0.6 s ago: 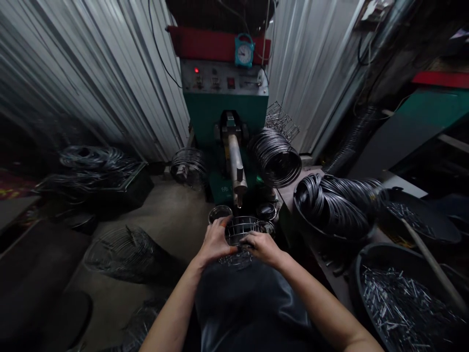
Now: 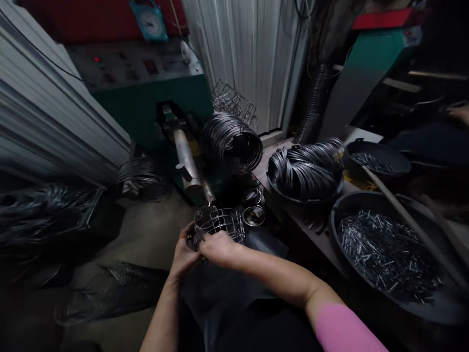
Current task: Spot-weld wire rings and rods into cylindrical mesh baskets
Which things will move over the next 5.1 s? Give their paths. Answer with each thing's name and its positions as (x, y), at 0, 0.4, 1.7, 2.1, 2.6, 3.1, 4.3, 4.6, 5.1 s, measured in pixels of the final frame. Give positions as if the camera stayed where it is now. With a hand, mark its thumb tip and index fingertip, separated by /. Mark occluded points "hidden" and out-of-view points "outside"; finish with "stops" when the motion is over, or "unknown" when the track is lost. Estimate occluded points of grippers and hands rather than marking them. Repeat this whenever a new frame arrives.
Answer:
cylindrical wire mesh basket: (219, 227) (218, 234) (212, 222) (213, 223) (215, 223) hidden (217, 243) (219, 244) (223, 246)
right hand: (205, 250)/(205, 250) (223, 239)/(216, 238) (220, 225)/(211, 224) (220, 229)/(213, 228) (224, 228)/(224, 228) (279, 256)/(274, 253) (249, 251)/(243, 244) (234, 244)/(230, 240) (234, 251)/(224, 252)

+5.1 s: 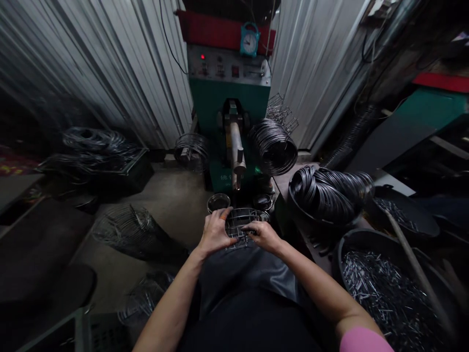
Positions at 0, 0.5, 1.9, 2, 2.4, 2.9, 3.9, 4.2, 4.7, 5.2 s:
cylindrical wire mesh basket: (241, 227) (239, 229) (237, 203) (237, 203) (235, 198) (235, 193) (236, 194) (236, 194) (236, 194) (234, 202)
left hand: (234, 238)/(232, 208) (233, 238)/(229, 209) (232, 208)/(229, 186) (233, 207)/(229, 185) (233, 202)/(227, 181) (231, 197)/(221, 178) stops
right hand: (248, 234)/(240, 231) (244, 240)/(238, 234) (242, 206)/(237, 204) (242, 205)/(237, 203) (242, 199)/(239, 193) (260, 230)/(259, 227) unknown

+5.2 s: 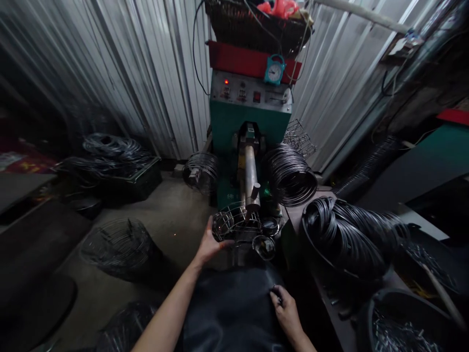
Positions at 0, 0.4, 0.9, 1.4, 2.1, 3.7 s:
cylindrical wire mesh basket: (239, 234) (236, 243) (245, 250) (245, 248) (245, 241) (238, 225)
right hand: (270, 290)/(268, 288) (265, 292)/(261, 288) (251, 260)/(247, 254) (248, 262)/(240, 253) (249, 241)/(242, 240) (280, 273)/(278, 271)

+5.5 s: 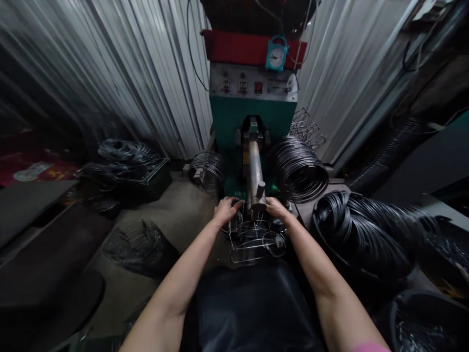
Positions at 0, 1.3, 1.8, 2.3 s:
cylindrical wire mesh basket: (253, 236) (226, 247) hidden hidden
left hand: (239, 203)/(237, 203) (104, 327)/(111, 325) (141, 340)/(152, 333) (157, 331)/(154, 329)

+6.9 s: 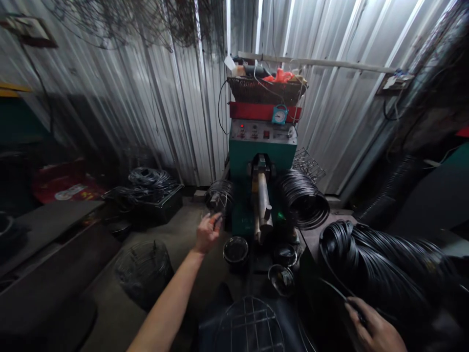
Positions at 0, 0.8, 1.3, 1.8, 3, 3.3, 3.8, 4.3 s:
round wire grid basket frame: (251, 327) (251, 351) outside outside outside stops
thin wire ring: (331, 296) (251, 345) (250, 351) (248, 348) hidden hidden hidden hidden
left hand: (220, 219)/(221, 213) (215, 325)/(219, 332) (221, 335)/(220, 334) (222, 349)/(224, 331) unknown
right hand: (352, 306)/(343, 300) (276, 308)/(274, 310) (279, 328)/(277, 321) (276, 331)/(272, 322) (288, 342)/(283, 335) (284, 339)/(279, 328) (282, 343)/(276, 328) (280, 350)/(277, 330)

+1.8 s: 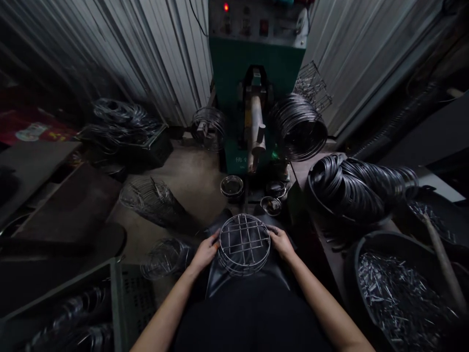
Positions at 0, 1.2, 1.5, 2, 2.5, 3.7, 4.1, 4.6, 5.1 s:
thin wire ring: (244, 241) hidden hidden hidden hidden (247, 216) (247, 242) (246, 244) hidden
right hand: (265, 231)/(262, 227) (274, 236)/(270, 234) (271, 235)/(268, 230) (269, 237)/(266, 230) (268, 240)/(266, 231) (270, 228)/(263, 230) (268, 229)/(263, 222) (265, 230)/(261, 222) (265, 237)/(264, 226)

